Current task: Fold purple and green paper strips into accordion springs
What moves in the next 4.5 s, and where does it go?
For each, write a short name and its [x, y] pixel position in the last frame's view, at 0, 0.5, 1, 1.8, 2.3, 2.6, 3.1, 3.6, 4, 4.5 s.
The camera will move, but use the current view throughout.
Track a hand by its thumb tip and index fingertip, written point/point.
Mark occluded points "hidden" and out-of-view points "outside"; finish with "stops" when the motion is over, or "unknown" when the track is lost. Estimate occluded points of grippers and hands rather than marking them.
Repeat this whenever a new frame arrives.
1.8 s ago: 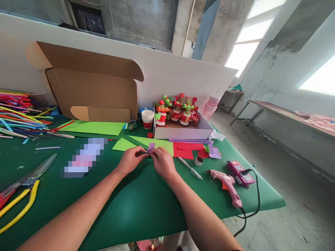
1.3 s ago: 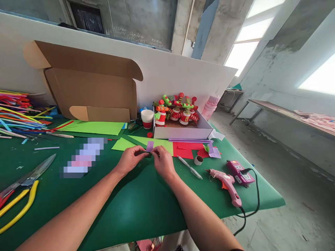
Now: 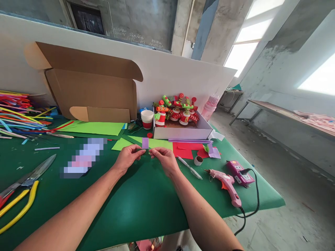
purple and green folded paper strips: [146, 144] [145, 145] [145, 144] [145, 144] [145, 144] [147, 146] [147, 147] [147, 149] [148, 150] [150, 153]
left hand: [148, 149]/[144, 152] [149, 149]/[143, 152] [148, 149]/[144, 151] [148, 149]/[143, 151] [148, 149]/[144, 151] [150, 151]/[146, 153] [149, 151]/[148, 150] [149, 151]/[147, 152] [148, 151]/[147, 153] [146, 152]/[150, 154]
right hand: [151, 149]/[150, 151] [155, 145]/[150, 149] [172, 156]/[157, 172] [164, 146]/[166, 153] [150, 150]/[153, 149] [146, 152]/[148, 152] [145, 153]/[148, 155] [147, 149]/[147, 154] [149, 149]/[148, 154] [150, 149]/[150, 153]

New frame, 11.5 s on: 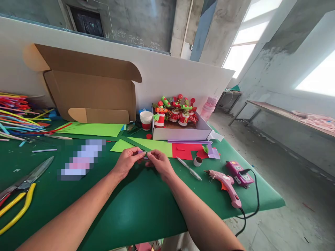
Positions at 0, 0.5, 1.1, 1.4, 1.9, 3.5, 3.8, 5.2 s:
purple and green folded paper strips: [146, 155] [146, 155] [148, 157] [146, 157] [145, 157] [151, 162] stops
pink hot glue gun: [226, 183] [226, 183] [226, 183] [226, 183] [226, 183] [186, 173] [175, 168] [172, 166]
left hand: [148, 153]/[143, 157] [147, 155]/[149, 152] [147, 155]/[149, 155] [149, 154]/[146, 156] [149, 155]/[145, 155] [153, 160]/[150, 160] stops
right hand: [145, 153]/[148, 156] [146, 153]/[152, 156] [149, 149]/[150, 157] [144, 154]/[147, 158] [145, 152]/[149, 159] [181, 184]/[182, 181] [172, 179]/[175, 180] [170, 178]/[169, 173]

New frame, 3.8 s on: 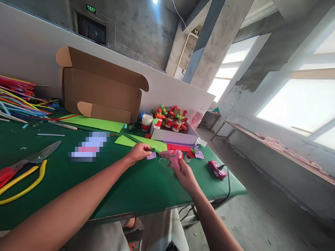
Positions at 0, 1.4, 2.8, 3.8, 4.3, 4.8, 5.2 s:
pink hot glue gun: [173, 157] [170, 156] [166, 157] [173, 159] [177, 164] [179, 162] [200, 167]
left hand: [152, 154]/[150, 153] [153, 154]/[151, 154] [153, 155]/[151, 154] [154, 154]/[151, 152] [154, 152]/[150, 148] stops
right hand: [171, 164]/[173, 166] [169, 164]/[167, 162] [167, 165]/[166, 163] [171, 162]/[171, 166] [172, 166]/[173, 168] [176, 165]/[179, 171] [198, 166]/[199, 176]

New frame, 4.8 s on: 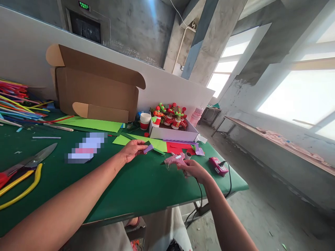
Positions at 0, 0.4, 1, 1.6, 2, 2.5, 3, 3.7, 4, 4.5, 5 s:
purple and green folded paper strips: [148, 148] [148, 150] [149, 150] [149, 150] [149, 149] [142, 146] [146, 147] [145, 145] [145, 144] [147, 144] [151, 141]
pink hot glue gun: [178, 160] [200, 165] [185, 166] [188, 161] [193, 161] stops
white pen: [183, 163] [183, 163] [176, 156] [179, 150] stops
left hand: [150, 147]/[147, 144] [149, 148]/[147, 146] [150, 149]/[148, 146] [151, 150]/[148, 147] [150, 148]/[147, 147] [143, 144]/[141, 145] [144, 144]/[147, 145] [144, 142]/[149, 144] [152, 145]/[145, 148] [152, 145]/[145, 149] [151, 141]/[147, 146]
right hand: [175, 164]/[179, 169] [198, 163]/[200, 173] [184, 165]/[187, 174] [187, 159]/[189, 168] [172, 148]/[172, 148] [143, 145]/[143, 148] [146, 145]/[145, 148] [149, 141]/[148, 146] [149, 142]/[150, 146] stops

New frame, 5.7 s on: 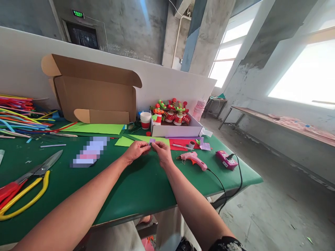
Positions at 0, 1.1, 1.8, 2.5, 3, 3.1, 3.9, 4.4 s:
pink hot glue gun: [193, 158] [193, 158] [194, 160] [175, 155] [159, 152] stops
left hand: [154, 146]/[148, 152] [151, 144]/[147, 144] [151, 146]/[147, 145] [152, 145]/[148, 145] stops
right hand: [151, 142]/[153, 145] [150, 143]/[152, 146] [200, 167]/[201, 167] [180, 160]/[180, 158] [165, 158]/[168, 159] [164, 158]/[167, 158] [163, 159]/[163, 157] [164, 159]/[164, 157]

